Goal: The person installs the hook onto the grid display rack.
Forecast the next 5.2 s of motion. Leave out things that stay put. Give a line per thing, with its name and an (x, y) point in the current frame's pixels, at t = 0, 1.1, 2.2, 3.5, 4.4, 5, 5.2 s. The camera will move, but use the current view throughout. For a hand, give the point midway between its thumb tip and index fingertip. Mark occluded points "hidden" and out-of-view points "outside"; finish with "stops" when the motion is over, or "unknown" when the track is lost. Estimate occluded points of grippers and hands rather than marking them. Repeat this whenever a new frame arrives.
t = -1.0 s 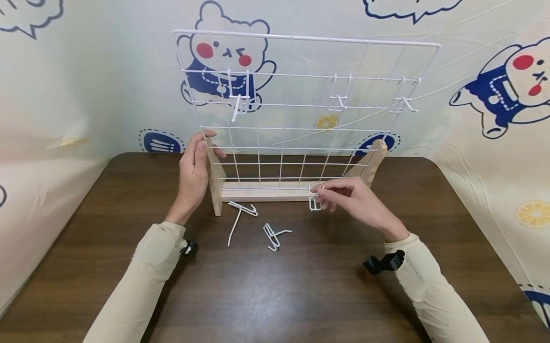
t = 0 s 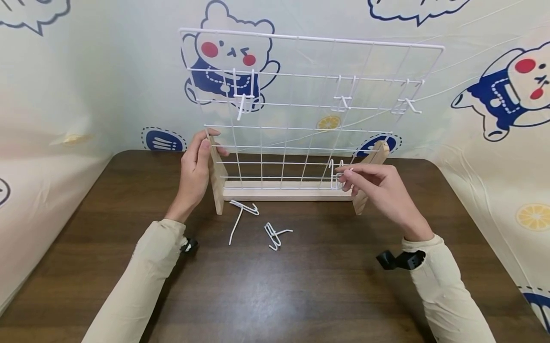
short white wire hook: (337, 176) (347, 159) stops
short white wire hook: (274, 235) (274, 235) (274, 235) (274, 235) (275, 237) (286, 234) (285, 234)
right hand: (336, 173) (347, 160) (329, 191) (275, 225) (278, 237) (283, 230) (282, 233)

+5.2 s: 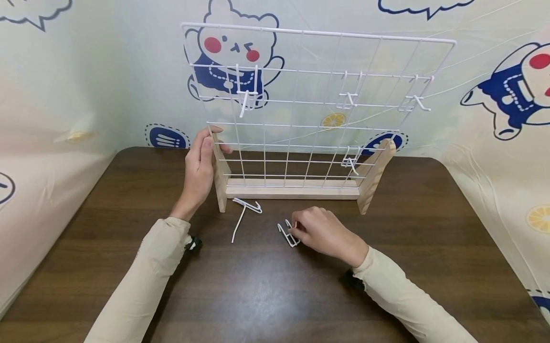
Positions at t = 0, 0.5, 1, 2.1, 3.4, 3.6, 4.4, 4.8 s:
short white wire hook: (289, 233) (288, 234) (289, 231) (289, 213) (276, 170) (276, 164) (277, 156) (275, 161)
right hand: (285, 232) (281, 233) (280, 231) (277, 214) (264, 173) (264, 169) (265, 160) (263, 165)

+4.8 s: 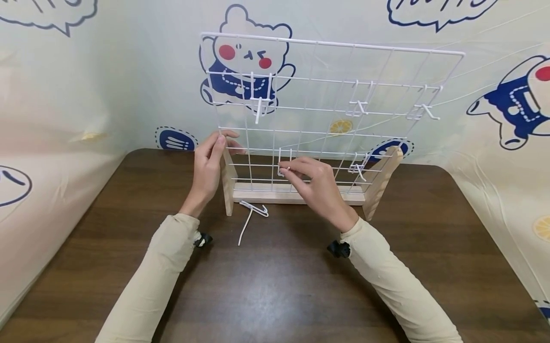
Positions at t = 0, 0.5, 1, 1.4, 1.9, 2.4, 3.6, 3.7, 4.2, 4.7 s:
long white wire hook: (252, 212) (252, 212) (252, 212) (252, 212) (252, 212) (244, 225) (252, 213) (250, 216) (251, 219) (261, 230)
right hand: (273, 169) (271, 177) (267, 186) (254, 201) (233, 216) (226, 222) (261, 232) (263, 232) (267, 224) (251, 219)

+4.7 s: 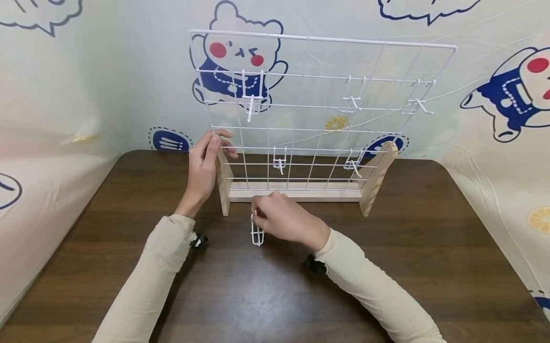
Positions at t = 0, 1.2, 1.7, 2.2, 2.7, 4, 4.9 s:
long white wire hook: (257, 230) (257, 224) (267, 217) (279, 216) (292, 207) (312, 153) (312, 148)
right hand: (247, 219) (251, 220) (261, 218) (273, 217) (282, 204) (308, 155) (303, 155)

